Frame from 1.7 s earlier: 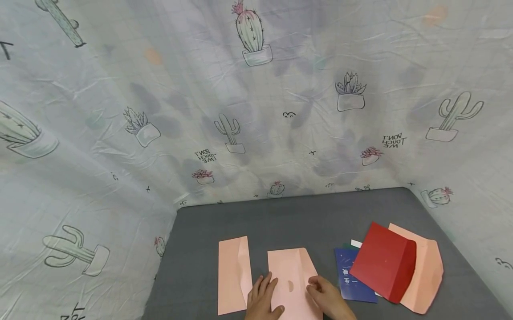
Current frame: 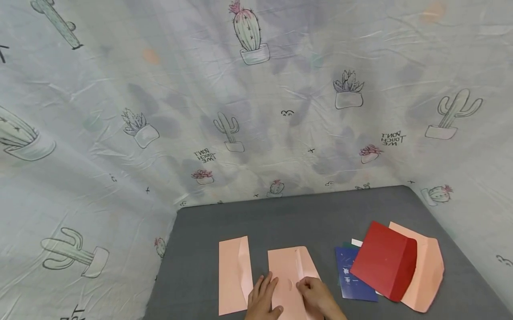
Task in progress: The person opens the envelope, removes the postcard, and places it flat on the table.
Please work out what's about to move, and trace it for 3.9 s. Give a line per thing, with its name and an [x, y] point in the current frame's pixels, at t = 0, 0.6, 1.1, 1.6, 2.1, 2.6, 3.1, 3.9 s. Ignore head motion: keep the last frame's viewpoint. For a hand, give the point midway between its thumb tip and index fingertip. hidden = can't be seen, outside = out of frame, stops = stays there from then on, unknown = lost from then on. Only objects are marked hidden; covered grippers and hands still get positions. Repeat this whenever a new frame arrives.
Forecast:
right hand: [296, 290] [297, 293] [298, 291] [299, 287] [301, 282] [303, 280] [309, 279] [314, 277]

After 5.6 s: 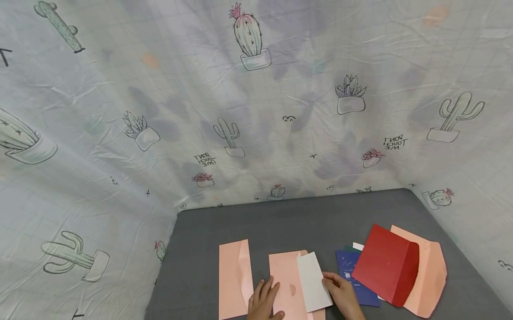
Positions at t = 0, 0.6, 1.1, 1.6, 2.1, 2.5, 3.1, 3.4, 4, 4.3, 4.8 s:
white postcard: [314, 282] [317, 282] [318, 282] [320, 282] [319, 280] [320, 276] [328, 272] [333, 272] [341, 272] [343, 272] [346, 272]
right hand: [321, 280] [324, 280] [327, 279] [331, 279] [331, 278] [332, 275] [340, 272] [347, 272] [355, 273] [358, 274] [361, 276]

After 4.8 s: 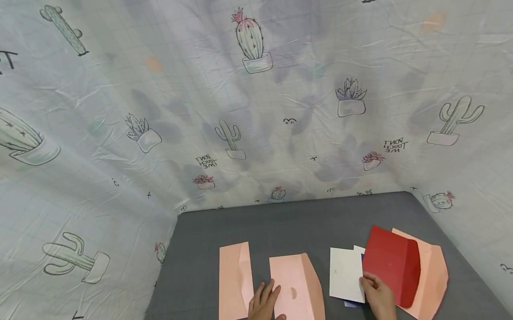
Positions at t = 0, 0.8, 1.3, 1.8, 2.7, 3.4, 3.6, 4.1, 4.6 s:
right hand: [362, 279] [368, 283] [366, 284] [366, 285] [363, 277] [331, 274] [325, 276] [317, 285] [315, 295]

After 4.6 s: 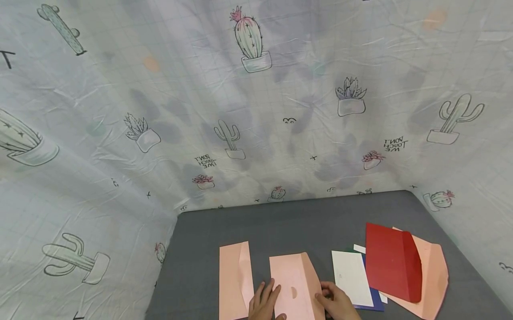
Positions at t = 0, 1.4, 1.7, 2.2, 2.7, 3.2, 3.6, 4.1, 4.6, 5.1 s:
pink envelope with half-moon slot: [297, 290] [295, 293] [295, 293] [298, 291] [303, 285] [307, 281] [311, 279] [319, 275] [328, 270] [340, 266]
right hand: [315, 294] [314, 300] [314, 300] [319, 295] [324, 289] [328, 286] [333, 284] [343, 279] [353, 274] [366, 273]

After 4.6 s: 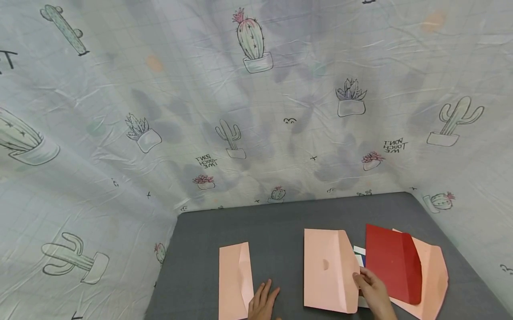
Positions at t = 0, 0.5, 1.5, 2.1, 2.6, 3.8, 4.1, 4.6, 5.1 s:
pink envelope with half-moon slot: [329, 268] [341, 263] [363, 260] [375, 263] [372, 270] stops
right hand: [354, 271] [366, 269] [393, 271] [405, 279] [402, 284] [400, 272] [389, 261] [368, 258] [341, 264]

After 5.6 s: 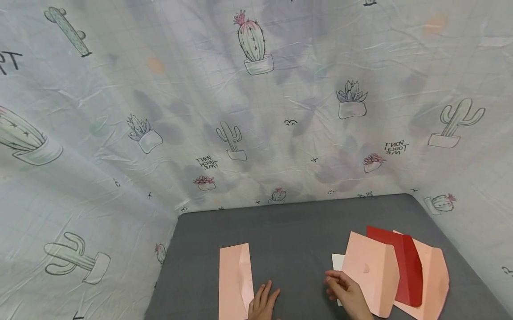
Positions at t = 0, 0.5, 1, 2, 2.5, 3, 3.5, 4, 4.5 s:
left hand: [281, 305] [282, 308] [276, 305] [221, 285] [228, 286] [229, 286] [240, 285] [236, 286] [234, 285]
right hand: [326, 280] [320, 289] stops

